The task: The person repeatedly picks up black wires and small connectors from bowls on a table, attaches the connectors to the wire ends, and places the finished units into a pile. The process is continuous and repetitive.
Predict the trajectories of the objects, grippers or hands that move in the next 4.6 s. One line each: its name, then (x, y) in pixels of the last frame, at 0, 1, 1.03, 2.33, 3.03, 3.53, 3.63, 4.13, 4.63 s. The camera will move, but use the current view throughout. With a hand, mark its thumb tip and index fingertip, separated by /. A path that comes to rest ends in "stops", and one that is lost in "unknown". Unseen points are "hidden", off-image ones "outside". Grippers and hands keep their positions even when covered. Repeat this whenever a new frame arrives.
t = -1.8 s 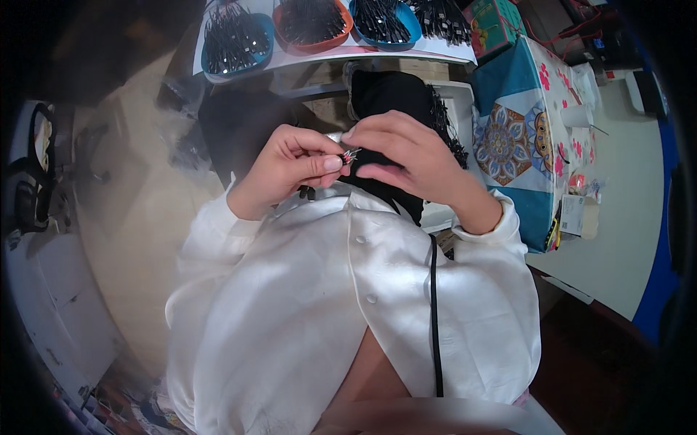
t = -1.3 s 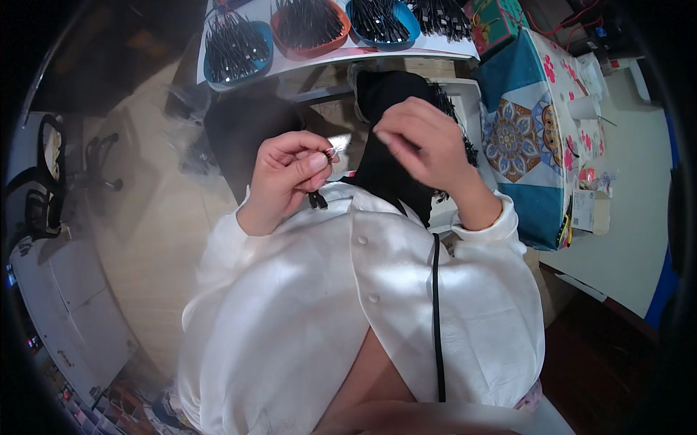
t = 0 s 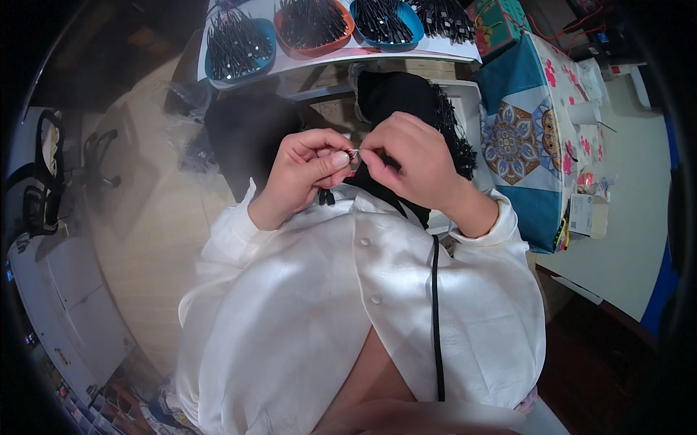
black multi-connector cable bundle: (351, 157) (358, 165) (358, 164) outside outside outside outside outside outside
left hand: (343, 159)/(350, 152) (349, 171)/(357, 166) (349, 170)/(357, 165) outside outside outside outside outside outside
right hand: (365, 155)/(366, 144) (368, 162)/(373, 160) (367, 162)/(372, 160) (330, 94)/(322, 83) (335, 94)/(326, 82) (330, 104)/(326, 97) (328, 107)/(325, 100) (331, 111)/(328, 104) (333, 112)/(330, 106)

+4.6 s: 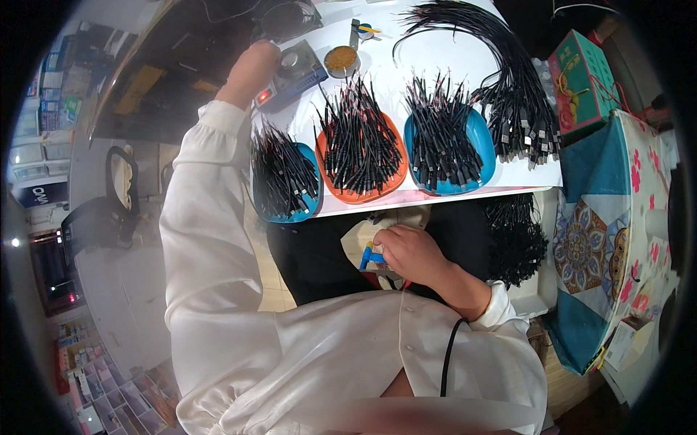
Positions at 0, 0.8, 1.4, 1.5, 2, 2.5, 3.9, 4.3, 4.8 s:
black multi-connector cable bundle: (280, 59) (349, 288) (588, 308) (547, 249) (495, 199) hidden hidden hidden hidden
black multi-connector cable bundle: hidden hidden hidden hidden hidden hidden (311, 262) (330, 296) (344, 342)
left hand: (272, 63)/(273, 62) (350, 325)/(356, 303) (366, 273)/(375, 264) (348, 265)/(355, 257) (290, 218)/(293, 210) (305, 144)/(297, 148) (284, 249)/(300, 244) (316, 302)/(330, 291) (339, 337)/(357, 340)
right hand: (386, 250)/(383, 244) (359, 306)/(369, 269) (585, 313)/(579, 301) (547, 254)/(539, 252) (483, 202)/(491, 202) (466, 207)/(466, 203) (330, 267)/(341, 264) (354, 309)/(362, 300) (358, 346)/(352, 336)

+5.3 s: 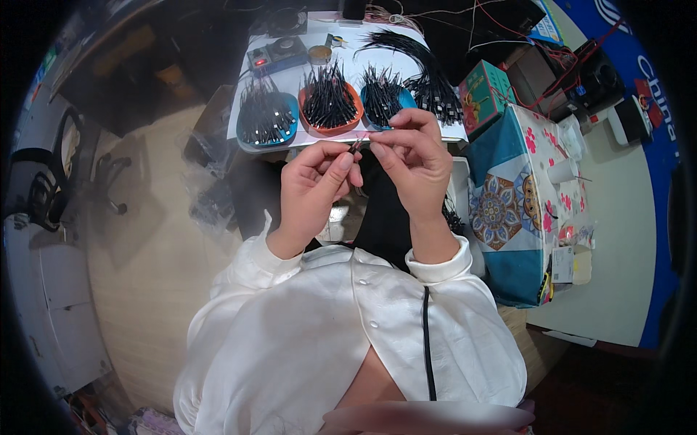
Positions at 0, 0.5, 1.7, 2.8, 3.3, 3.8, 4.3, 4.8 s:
black multi-connector cable bundle: (353, 151) (350, 153) (362, 167) (327, 155) (342, 152) (362, 157) (365, 165) (374, 169)
short black connector cable: hidden hidden hidden (396, 110) (361, 144) (367, 154) (367, 163) hidden
left hand: (346, 158)/(355, 153) (347, 164)/(352, 155) (354, 170)/(363, 166) (332, 140)/(341, 140) (340, 126)/(351, 121) (357, 158)/(367, 155) (359, 165)/(372, 168) (370, 173)/(380, 173)
right hand: (374, 148)/(377, 134) (371, 154)/(376, 143) (375, 150)/(368, 152) (396, 111)/(402, 114) (364, 153)/(366, 152) (379, 154)/(378, 139) (382, 154)/(376, 154) (382, 155)/(377, 163)

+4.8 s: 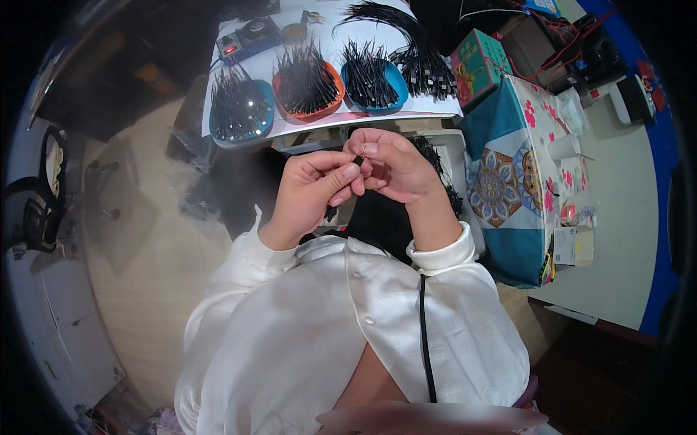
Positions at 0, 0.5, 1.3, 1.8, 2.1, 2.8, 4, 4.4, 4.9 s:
black multi-connector cable bundle: (357, 162) (359, 152) (355, 141) (365, 152) (371, 159) (369, 156) (388, 174) (398, 184) (366, 165)
short black connector cable: hidden hidden hidden hidden hidden hidden (394, 171) (405, 179) (508, 178)
left hand: (352, 167)/(364, 166) (353, 150)/(367, 155) (350, 144)/(362, 146) unknown
right hand: (365, 145)/(360, 154) (364, 137)/(363, 146) (367, 133)/(366, 124) (399, 140)/(394, 135) (381, 157)/(382, 152) (404, 140)/(400, 137) (399, 178)/(402, 177) (407, 184)/(409, 181) (519, 176)/(518, 174)

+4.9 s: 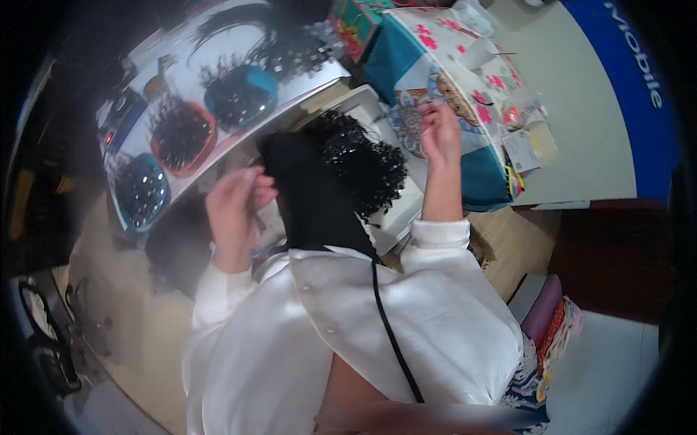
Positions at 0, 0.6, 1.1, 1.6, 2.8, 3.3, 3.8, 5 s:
black multi-connector cable bundle: (259, 185) (243, 200) (213, 210) (215, 183) (248, 201) (233, 185) (219, 199) (243, 280)
short black connector cable: hidden hidden (247, 72) (230, 193) hidden hidden hidden hidden
long black USB cable: hidden hidden hidden hidden hidden (288, 47) (287, 38) (233, 244)
left hand: (250, 173)/(261, 170) (238, 182)/(251, 179) (201, 187)/(212, 179) (206, 192)/(213, 175) (246, 211)/(255, 201) (234, 185)/(246, 183) (212, 181)/(224, 175) (240, 278)/(251, 274)
right hand: (436, 106)/(434, 105) (296, 88)/(296, 84) (246, 85)/(251, 84) (232, 207)/(228, 200) (241, 190)/(245, 192) (281, 45)/(292, 46) (280, 39)/(287, 42) (232, 221)/(228, 212)

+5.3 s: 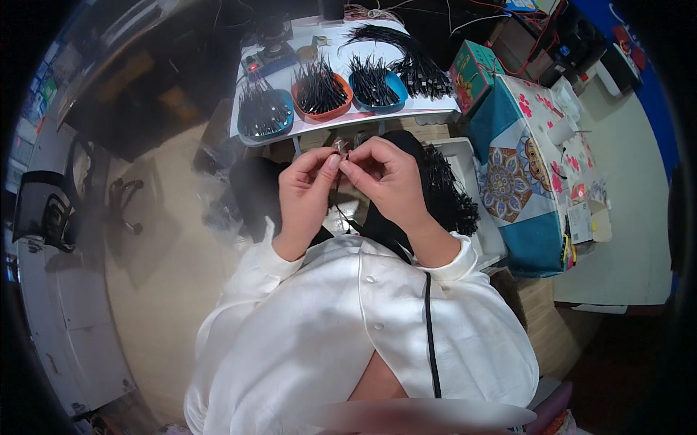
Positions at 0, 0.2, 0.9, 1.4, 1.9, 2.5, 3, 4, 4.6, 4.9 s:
black multi-connector cable bundle: (338, 161) (344, 165) (351, 170) (363, 185) (358, 183) (363, 177) (365, 174) (355, 186) (347, 189) (352, 192)
left hand: (334, 158)/(339, 149) (342, 168)/(349, 160) (346, 172)/(357, 171) (356, 190)/(366, 189) (354, 179)/(361, 185) (358, 178)/(369, 180) (360, 176)/(370, 178) (354, 184)/(361, 189) (344, 190)/(349, 199) (349, 194)/(353, 201)
right hand: (347, 168)/(353, 164) (355, 166)/(358, 163) (365, 168)/(362, 164) (376, 176)/(367, 175) (367, 177)/(359, 174) (370, 165)/(361, 161) (369, 163)/(365, 160) (356, 176)/(368, 185) (374, 199)/(360, 170) (367, 192)/(365, 182)

